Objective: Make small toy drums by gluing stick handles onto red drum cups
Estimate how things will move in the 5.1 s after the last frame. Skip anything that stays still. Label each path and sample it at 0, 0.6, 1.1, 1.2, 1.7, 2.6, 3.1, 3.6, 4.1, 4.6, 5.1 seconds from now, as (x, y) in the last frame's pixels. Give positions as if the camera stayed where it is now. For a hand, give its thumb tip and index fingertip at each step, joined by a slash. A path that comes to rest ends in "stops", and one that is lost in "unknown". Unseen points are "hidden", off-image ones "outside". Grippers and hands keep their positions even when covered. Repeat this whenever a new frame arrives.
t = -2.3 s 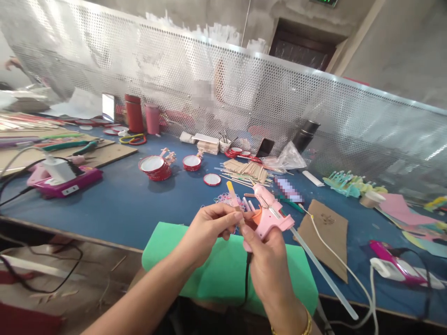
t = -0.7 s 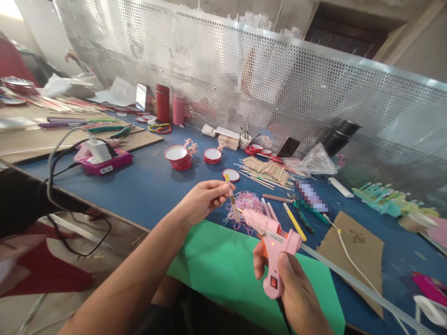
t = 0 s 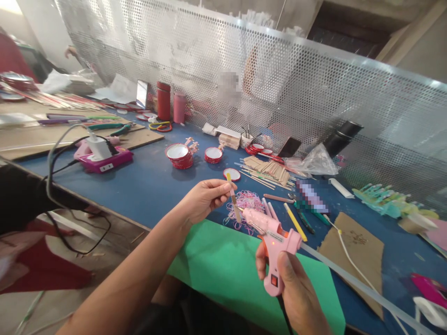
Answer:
pink hot glue gun: (275, 241) (275, 243) (276, 244) (276, 244) (274, 243) (378, 249) (371, 261) stops
flat stick handle with yellow tip: (233, 196) (233, 194) (232, 193) (233, 193) (233, 194) (234, 188) (241, 191) (270, 172) (273, 171) stops
small red drum with white face: (232, 174) (232, 174) (232, 174) (232, 174) (232, 174) (232, 174) (232, 174) (232, 174) (235, 173) (239, 180) (253, 189)
left hand: (236, 186)/(234, 190) (235, 186)/(233, 189) (235, 185)/(232, 189) (235, 185)/(232, 189) (238, 188)/(233, 189) (232, 180)/(232, 180) (246, 179)/(242, 184) (249, 167)/(251, 161) (233, 183)/(233, 166) (240, 179)/(237, 170) (254, 185)/(248, 183)
right hand: (280, 249)/(256, 257) (281, 253)/(259, 262) (284, 260)/(266, 259) (284, 259)/(266, 258) (284, 252)/(263, 265) (376, 258)/(378, 257) (328, 222)/(320, 220) (267, 169)/(266, 174) (270, 167)/(272, 170) (272, 166)/(273, 170) (275, 167)/(274, 170)

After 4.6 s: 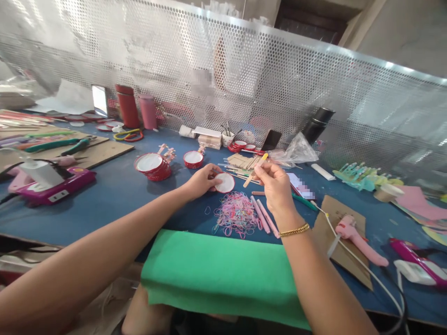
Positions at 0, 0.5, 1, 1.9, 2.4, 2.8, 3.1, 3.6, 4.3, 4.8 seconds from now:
flat stick handle with yellow tip: (256, 170) (257, 169) (250, 171) (246, 172) (245, 172) (245, 168) stops
small red drum with white face: (223, 183) (239, 192) (239, 192) (238, 192) (237, 192) stops
left hand: (225, 182)/(221, 173) (239, 188)/(233, 186) (238, 187)/(233, 186) (236, 186)/(232, 185) (233, 185)/(234, 188) (233, 184)/(234, 186) (238, 186)/(237, 185) (235, 189)/(236, 183) stops
right hand: (255, 165)/(256, 168) (258, 165)/(258, 168) (249, 170)/(248, 172) (245, 172)/(246, 176) (243, 172)/(245, 174) (237, 183)/(240, 185) (239, 183)/(240, 187) stops

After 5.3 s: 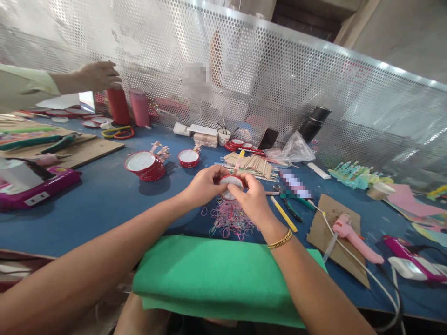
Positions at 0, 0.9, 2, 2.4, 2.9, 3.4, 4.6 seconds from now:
flat stick handle with yellow tip: (238, 163) (220, 163) (218, 175) stops
small red drum with white face: (231, 186) (214, 184) (208, 190) stops
green-handled cutting pliers: (293, 201) (293, 201) (293, 201) (293, 201) (293, 201) (294, 198) (350, 237)
long thin wooden stick: hidden hidden (242, 172) (232, 161) (241, 168) (245, 174) (250, 198)
left hand: (230, 186)/(230, 179) (219, 181)/(214, 181) (223, 177)/(216, 180) (248, 167)/(243, 169) (248, 179)/(243, 183) (245, 185)/(243, 190) (255, 206)/(256, 200)
right hand: (230, 184)/(233, 179) (302, 162)/(305, 158) (251, 188)/(256, 178) (253, 189)/(250, 189) (287, 211)/(289, 211) (291, 207)/(291, 205) (301, 237)/(292, 233)

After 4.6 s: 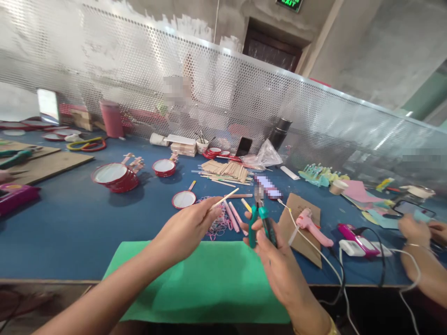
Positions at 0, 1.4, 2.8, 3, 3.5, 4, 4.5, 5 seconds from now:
green-handled cutting pliers: (260, 219) (247, 236) (249, 239) (248, 239) (264, 215) (262, 205) (267, 208) (267, 208)
long thin wooden stick: (218, 203) (221, 215) (226, 217) (226, 217) (217, 198) (215, 202) (189, 223) (189, 220)
left hand: (221, 209)/(225, 204) (218, 216)/(217, 222) (208, 224)/(218, 230) (208, 224)/(218, 230) (199, 211)/(208, 211) (208, 204)/(210, 212) (211, 227)/(208, 234) (209, 225)/(215, 233)
right hand: (257, 232)/(253, 230) (242, 249)/(239, 239) (239, 256)/(239, 235) (238, 254)/(238, 240) (256, 224)/(260, 202) (258, 208)/(268, 205) (219, 226)/(217, 232) (229, 224)/(226, 238)

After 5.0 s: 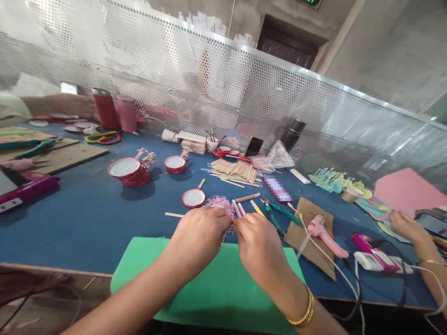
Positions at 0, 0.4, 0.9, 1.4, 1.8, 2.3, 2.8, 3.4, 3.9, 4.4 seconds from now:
long thin wooden stick: (199, 218) (200, 220) (201, 224) (203, 221) (215, 172) hidden hidden hidden hidden hidden
short wooden stick piece: hidden hidden hidden hidden (254, 221) (251, 216) (255, 226) (263, 230) (241, 212) (235, 216)
left hand: (219, 225)/(225, 233) (221, 226)/(228, 233) (221, 227)/(228, 232) (224, 226)/(227, 234) (243, 201)/(244, 206) (252, 207)/(257, 210) (259, 225)/(262, 230) (266, 236)/(264, 230) (244, 218)/(238, 196) (235, 221)/(232, 196)
right hand: (240, 225)/(237, 239) (243, 225)/(237, 238) (244, 227)/(237, 236) (242, 227)/(238, 239) (258, 225)/(251, 224) (255, 217)/(259, 216) (260, 226)/(261, 218) (260, 229)/(264, 236) (326, 232)/(327, 229) (328, 235)/(328, 236)

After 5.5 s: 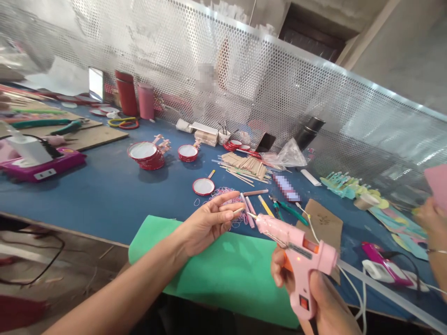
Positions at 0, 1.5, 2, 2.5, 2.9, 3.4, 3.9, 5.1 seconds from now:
pink hot glue gun: (299, 255) (289, 252) (290, 252) (289, 251) (289, 250) (289, 250) (290, 250) (299, 255)
right hand: (314, 269)/(283, 259) (303, 260)/(276, 263) (303, 264)/(276, 267) (299, 264)/(276, 271) (298, 264)/(276, 269) (299, 264)/(277, 270) (301, 266)/(278, 268) (311, 268)/(284, 260)

